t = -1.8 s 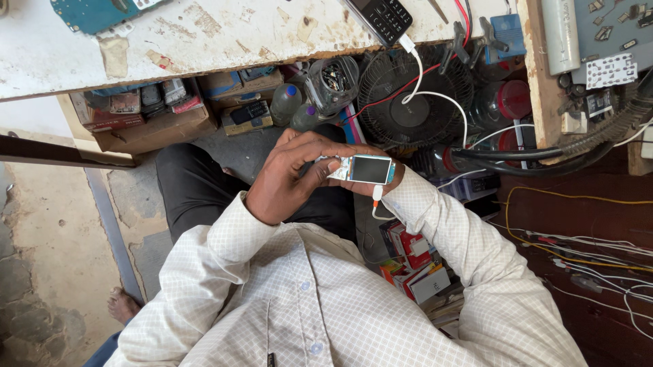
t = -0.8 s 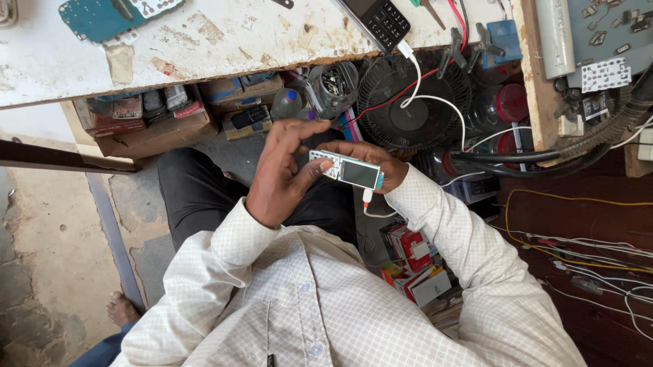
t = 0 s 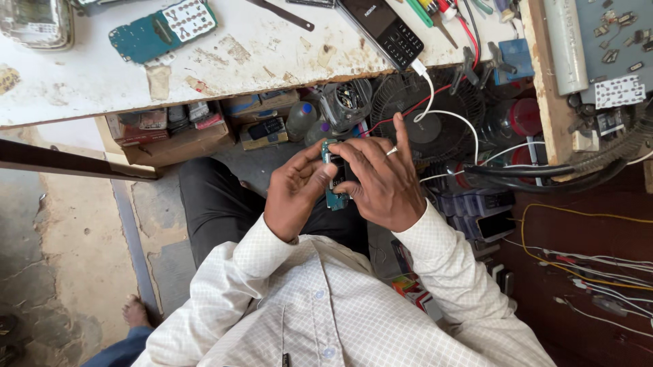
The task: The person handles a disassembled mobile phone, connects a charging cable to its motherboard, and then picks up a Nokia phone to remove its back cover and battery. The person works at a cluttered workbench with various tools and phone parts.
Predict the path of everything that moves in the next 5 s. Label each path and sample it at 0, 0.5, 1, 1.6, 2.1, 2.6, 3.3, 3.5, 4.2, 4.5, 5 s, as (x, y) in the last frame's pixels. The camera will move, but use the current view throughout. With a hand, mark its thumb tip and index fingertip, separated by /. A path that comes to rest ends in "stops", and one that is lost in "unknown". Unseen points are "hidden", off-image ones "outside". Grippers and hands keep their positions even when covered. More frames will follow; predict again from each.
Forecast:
teal phone motherboard with screen: (333, 175) (331, 170) (323, 168) (321, 169) (313, 159) (308, 158) (335, 172) (347, 181) (296, 154) (310, 147) (317, 136)
small black and silver Samsung battery: (338, 171) (338, 164) (332, 160) (327, 160) (335, 104) (330, 55) stops
white cable with orange-banded plug: (433, 177) (435, 176) (434, 172) (434, 181) (363, 178) (352, 181) (373, 201) (383, 211) (408, 208) (446, 207) hidden
left hand: (328, 169)/(327, 141) (320, 158)/(327, 139) (312, 155)/(315, 133) (307, 159)/(313, 139) (303, 147)/(312, 130) (299, 134)/(314, 124) (341, 187)/(333, 144) (353, 195)/(348, 155) (306, 169)/(292, 125) (301, 152)/(304, 113) (297, 138)/(308, 99)
right hand: (331, 187)/(334, 143) (330, 182)/(332, 136) (319, 182)/(320, 133) (321, 186)/(319, 136) (337, 131)/(360, 68) (329, 164)/(338, 134) (352, 208)/(356, 193) (360, 214)/(365, 202) (385, 206)/(388, 196) (401, 224)/(403, 207) (355, 197)/(361, 176)

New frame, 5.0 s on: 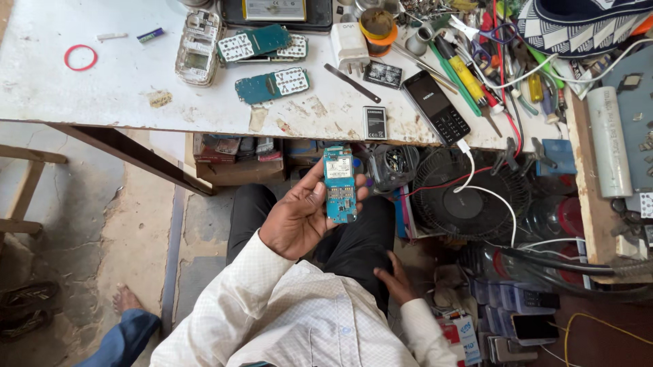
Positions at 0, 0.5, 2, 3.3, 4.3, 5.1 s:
teal phone motherboard with screen: (340, 185) (325, 183) (269, 125) (259, 32) stops
black and silver Nokia phone: (435, 108) (435, 108) (435, 108) (429, 105) (422, 171) (381, 153)
white charging cable: (477, 188) (477, 188) (477, 188) (477, 188) (507, 230) (483, 213)
left hand: (321, 182)/(339, 153) (307, 191)/(322, 159) (268, 145)/(253, 100) (300, 199)/(308, 180) (424, 172)/(422, 160) (379, 165)/(382, 160)
right hand: (370, 252)/(381, 235) (331, 225)/(361, 188) (284, 147)/(290, 110) (418, 132)/(466, 84) (414, 195)/(479, 163) (400, 180)/(398, 166)

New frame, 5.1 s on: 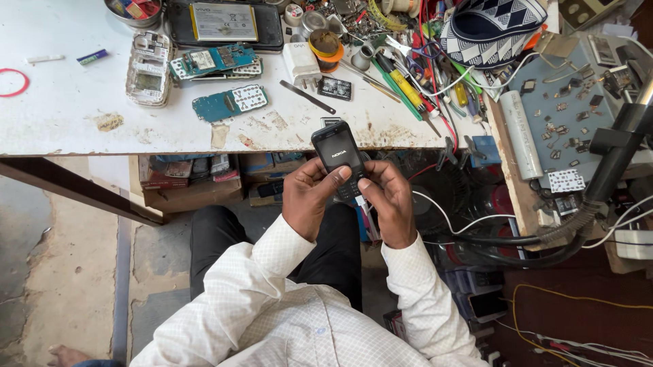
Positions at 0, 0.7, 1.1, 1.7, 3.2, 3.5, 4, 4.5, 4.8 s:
black and silver Nokia phone: (342, 161) (338, 154) (338, 150) (342, 152) (335, 165) (326, 164) (328, 164) (327, 165) (339, 168)
white charging cable: (434, 204) (428, 196) (432, 187) (434, 186) (456, 201) (461, 202) (462, 196) (468, 203) (482, 209)
left hand: (345, 171)/(345, 166) (342, 163)/(342, 160) (343, 156)/(340, 159) (347, 159)/(346, 156) (338, 183)/(325, 123) (324, 175)/(331, 124) (330, 174)/(328, 125) (326, 177)/(331, 125) (321, 175)/(349, 133)
right hand: (364, 183)/(360, 170) (360, 184)/(364, 167) (362, 197)/(370, 191) (364, 197)/(371, 194) (349, 209)/(360, 194) (342, 212)/(369, 187) (346, 208)/(358, 196) (341, 218)/(364, 193) (354, 230)/(382, 191)

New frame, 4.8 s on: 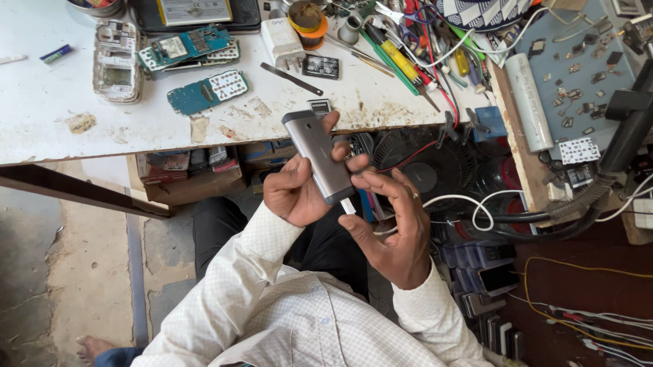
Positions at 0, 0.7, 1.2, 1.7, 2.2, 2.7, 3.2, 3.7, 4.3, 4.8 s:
black and silver Nokia phone: (319, 157) (353, 142) (351, 140) (354, 142) (363, 136) (364, 140) (360, 140) (362, 133) (367, 127) (366, 125)
white charging cable: (464, 198) (475, 208) (482, 201) (489, 198) (494, 202) (500, 197) (498, 199) (505, 206) (501, 198) (501, 198)
left hand: (303, 165)/(332, 116) (328, 137)/(365, 106) (364, 158)/(349, 105) (367, 163)/(348, 104) (374, 160)/(357, 97) (379, 160)/(355, 102) (379, 160)/(351, 102) (379, 158)/(362, 114) (382, 164)/(315, 94) (378, 159)/(323, 90)
right hand: (342, 219)/(369, 177) (375, 192)/(382, 178) (380, 183)/(377, 170) (383, 181)/(379, 171) (390, 177)/(400, 164) (393, 175)/(395, 165) (392, 175)/(390, 170) (395, 169)/(409, 151) (403, 165)/(405, 153) (400, 160)/(402, 152)

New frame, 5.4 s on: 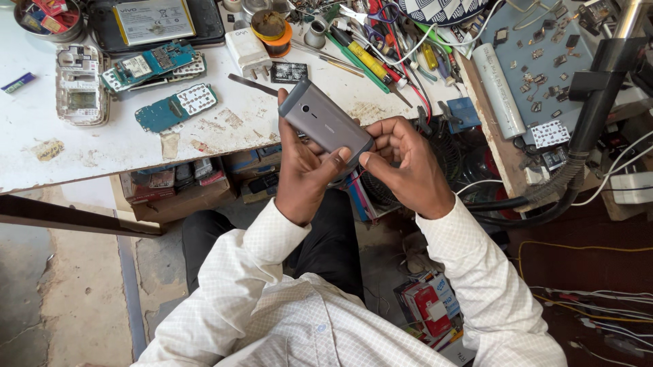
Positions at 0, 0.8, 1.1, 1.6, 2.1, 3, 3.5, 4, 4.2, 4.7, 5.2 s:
black and silver Nokia phone: (326, 124) (320, 126) (320, 127) (317, 116) (318, 117) (320, 131) (321, 132) (333, 141) (331, 137) (337, 127) (331, 126)
white charging cable: (469, 186) (446, 191) (445, 189) (469, 184) (467, 191) (475, 180) (478, 177) (473, 170) (468, 172) (457, 191) (433, 184)
left hand: (345, 152)/(284, 93) (344, 154)/(276, 96) (344, 152)/(271, 97) (340, 145)/(271, 91) (331, 144)/(271, 87) (338, 151)/(278, 97) (339, 162)/(276, 88) (353, 169)/(285, 95) (356, 165)/(289, 96) (329, 147)/(283, 84) (326, 135)/(318, 107)
right hand: (362, 158)/(369, 135) (356, 153)/(361, 131) (353, 151)/(360, 132) (359, 141)/(362, 125) (368, 144)/(367, 119) (358, 164)/(362, 150) (348, 184)/(379, 141) (359, 175)/(368, 154) (362, 173)/(363, 153) (373, 153)/(366, 136) (347, 170)/(363, 126)

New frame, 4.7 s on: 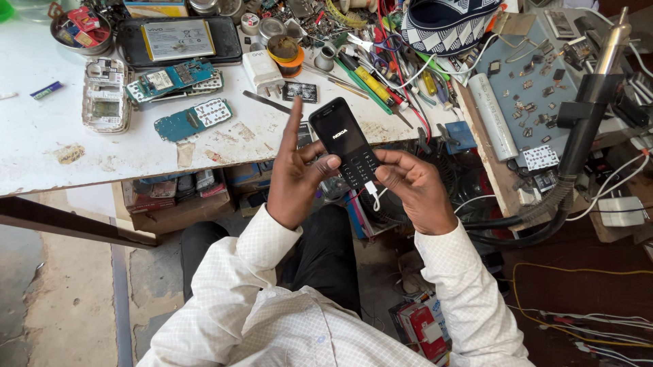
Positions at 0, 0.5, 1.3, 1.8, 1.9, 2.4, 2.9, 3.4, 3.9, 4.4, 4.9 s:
black and silver Nokia phone: (346, 144) (340, 143) (341, 154) (334, 170) (333, 170) (348, 178) (359, 193) (368, 200) (366, 197) stops
white charging cable: (459, 207) (436, 200) (432, 196) (431, 196) (430, 193) (436, 177) (424, 159) (416, 161) (407, 155) (396, 163) (402, 154)
left hand: (339, 162)/(298, 102) (335, 151)/(328, 125) (342, 158)/(342, 138) (318, 140)/(334, 129) (312, 139)/(332, 129) (317, 164)/(335, 147) (346, 208)/(341, 170) (359, 204)/(365, 186) (360, 202)/(366, 188) (356, 195)/(358, 184) (357, 196)/(355, 186)
right hand: (379, 170)/(372, 154) (354, 184)/(370, 144) (344, 191)/(369, 152) (337, 206)/(362, 164) (337, 205)/(361, 164) (353, 193)/(375, 173) (355, 201)/(389, 186) (371, 208)/(382, 192) (370, 199)/(377, 191) (371, 194)/(381, 184) (370, 192)/(377, 187)

